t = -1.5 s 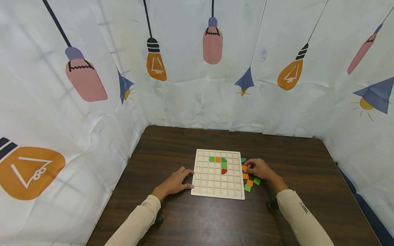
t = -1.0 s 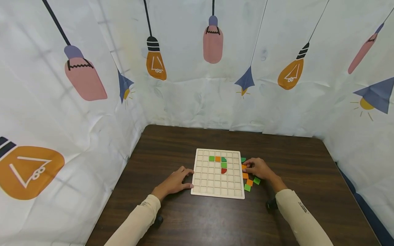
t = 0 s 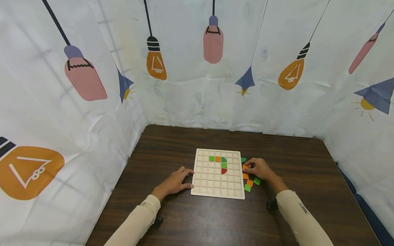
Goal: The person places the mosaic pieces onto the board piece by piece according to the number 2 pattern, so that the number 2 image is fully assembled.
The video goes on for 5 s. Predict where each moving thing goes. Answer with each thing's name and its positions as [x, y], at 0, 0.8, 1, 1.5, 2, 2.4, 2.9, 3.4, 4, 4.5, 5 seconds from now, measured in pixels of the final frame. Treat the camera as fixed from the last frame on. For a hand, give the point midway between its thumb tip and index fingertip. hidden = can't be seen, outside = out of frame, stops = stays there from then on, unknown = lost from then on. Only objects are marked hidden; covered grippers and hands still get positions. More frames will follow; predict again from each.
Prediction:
orange square tile: [245, 167] [243, 163] [240, 164] [231, 164] [221, 167] [218, 169] stops
right hand: [239, 170] [237, 167] [234, 167] [225, 167] [215, 170] [212, 173] [211, 174] [211, 173] [210, 173] [220, 166] [241, 172]

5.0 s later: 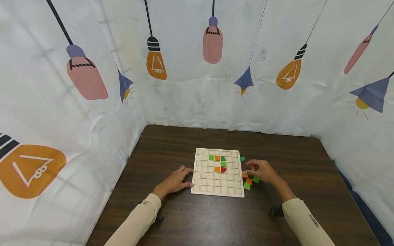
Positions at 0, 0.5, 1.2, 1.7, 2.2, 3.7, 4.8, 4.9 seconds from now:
light green square tile: [256, 180] [256, 180] [255, 179] [254, 178] [254, 178] [254, 177] [246, 170] [244, 170]
right hand: [240, 171] [251, 181] [249, 181] [249, 181] [248, 181] [248, 179] [240, 174] [238, 173]

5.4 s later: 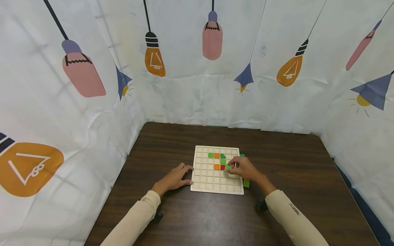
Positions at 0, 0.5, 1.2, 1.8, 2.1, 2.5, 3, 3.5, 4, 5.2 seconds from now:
light green square tile: [228, 167] [216, 168] [211, 173] stops
right hand: [221, 171] [209, 172] [204, 176] [203, 176] [203, 175] [203, 175] [203, 175] [208, 171] [231, 158] [236, 158]

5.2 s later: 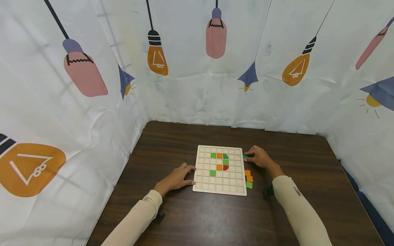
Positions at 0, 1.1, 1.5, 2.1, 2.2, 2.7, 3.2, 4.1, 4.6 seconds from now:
dark green quarter-circle tile: [245, 157] [246, 158] [246, 159] [246, 160] [247, 159] [246, 160] [247, 159] [245, 158] [236, 159]
right hand: [240, 158] [240, 160] [240, 160] [240, 161] [240, 162] [240, 162] [240, 161] [237, 161] [230, 162]

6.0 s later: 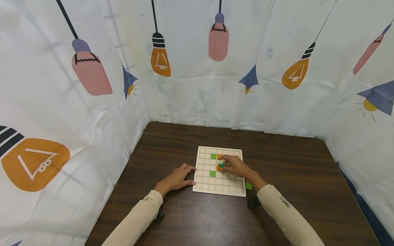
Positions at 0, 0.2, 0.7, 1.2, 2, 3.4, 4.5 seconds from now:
dark green quarter-circle tile: [221, 165] [222, 165] [222, 167] [221, 167] [215, 165] stops
right hand: [214, 168] [213, 168] [213, 170] [212, 170] [205, 168] stops

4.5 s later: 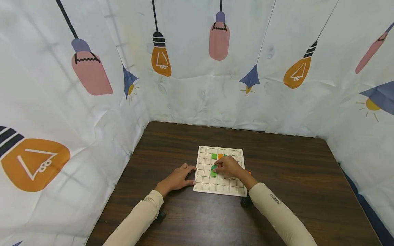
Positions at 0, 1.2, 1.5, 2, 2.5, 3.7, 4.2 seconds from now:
right hand: [208, 170] [221, 165] [236, 170] [244, 174] [243, 172] stops

